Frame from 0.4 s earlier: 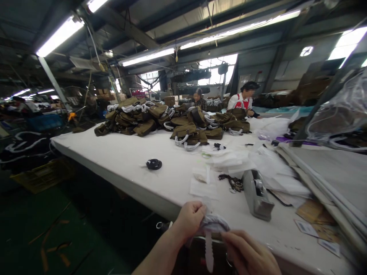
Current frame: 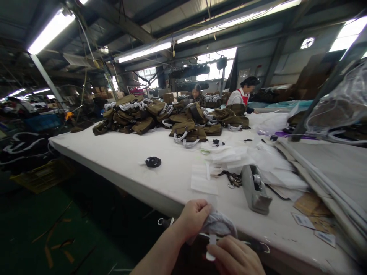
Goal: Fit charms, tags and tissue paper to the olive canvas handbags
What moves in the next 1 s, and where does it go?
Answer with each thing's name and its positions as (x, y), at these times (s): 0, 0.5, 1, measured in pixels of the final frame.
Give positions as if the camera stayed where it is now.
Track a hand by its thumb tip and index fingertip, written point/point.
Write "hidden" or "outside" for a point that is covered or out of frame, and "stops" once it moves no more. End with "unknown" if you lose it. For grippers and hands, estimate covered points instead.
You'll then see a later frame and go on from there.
olive canvas handbag with white-wrapped handles: (205, 251) (210, 245) (214, 249)
white plastic handle tie: (212, 244) (222, 222) (220, 223)
left hand: (213, 206)/(209, 217) (223, 214)/(212, 225) (218, 209)/(211, 224)
right hand: (217, 250)/(210, 248) (223, 211)/(228, 220) (228, 221)/(223, 221)

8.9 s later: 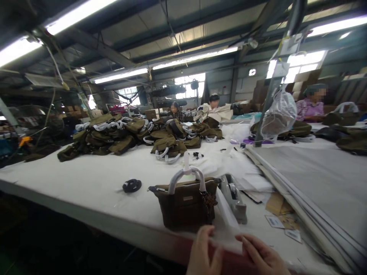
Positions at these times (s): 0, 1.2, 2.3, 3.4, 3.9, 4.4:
dark bag charm with strap: (208, 202) (197, 223) (199, 222) (200, 221) (200, 221) (200, 218)
left hand: (218, 246)/(214, 230) (203, 215)/(203, 216) (201, 221)/(202, 214) (198, 223)/(201, 214) stops
right hand: (241, 240)/(238, 239) (222, 223)/(217, 227) (212, 221)/(211, 229) (215, 220)/(212, 228) (214, 219)/(211, 227) (209, 218)/(206, 224)

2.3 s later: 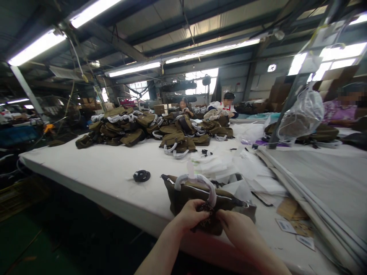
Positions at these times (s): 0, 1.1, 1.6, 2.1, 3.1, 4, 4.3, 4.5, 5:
left hand: (211, 215)/(212, 209) (208, 216)/(210, 209) (207, 216)/(210, 209) (206, 215)/(210, 211) (209, 215)/(209, 211) (201, 201)/(204, 206) (204, 203)/(207, 212) (201, 202)/(205, 203) (208, 212)/(208, 205)
right hand: (222, 217)/(220, 224) (225, 216)/(222, 224) (225, 215)/(220, 222) (219, 214)/(215, 219) (212, 210)/(212, 221) (216, 212)/(212, 218) (212, 213)/(208, 203) (215, 211)/(209, 215) (219, 210)/(213, 198)

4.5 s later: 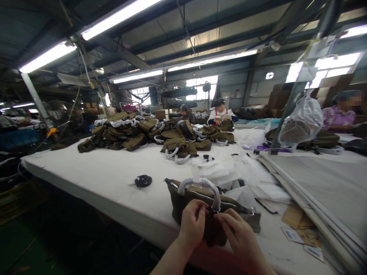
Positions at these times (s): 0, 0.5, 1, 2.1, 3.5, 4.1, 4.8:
dark bag charm with strap: (210, 224) (214, 218) (209, 223) (210, 229) (213, 230) (215, 231) (218, 231)
left hand: (205, 208)/(209, 210) (212, 218)/(212, 211) (208, 203)/(210, 214) (211, 218)/(210, 221) (217, 218)/(216, 220) (218, 217)/(218, 219) (216, 201)/(214, 206)
right hand: (219, 218)/(214, 222) (223, 217)/(217, 204) (220, 217)/(216, 221) (215, 222)/(212, 226) (215, 207)/(216, 216) (217, 212)/(214, 215) (231, 213)/(230, 211)

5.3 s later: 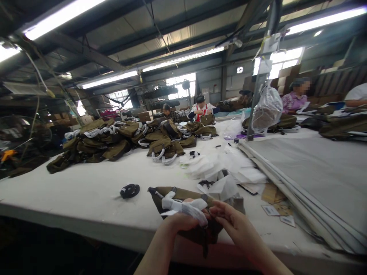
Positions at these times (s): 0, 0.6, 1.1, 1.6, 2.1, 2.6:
dark bag charm with strap: (209, 231) (208, 233) (207, 233) (207, 233) (206, 231) (206, 223)
left hand: (212, 216)/(208, 221) (210, 221)/(207, 225) (204, 223)/(209, 227) unknown
right hand: (217, 216)/(212, 203) (214, 219)/(213, 220) (211, 218)/(209, 219) (210, 214)/(208, 218) (209, 208)/(208, 209) (229, 218)/(227, 220)

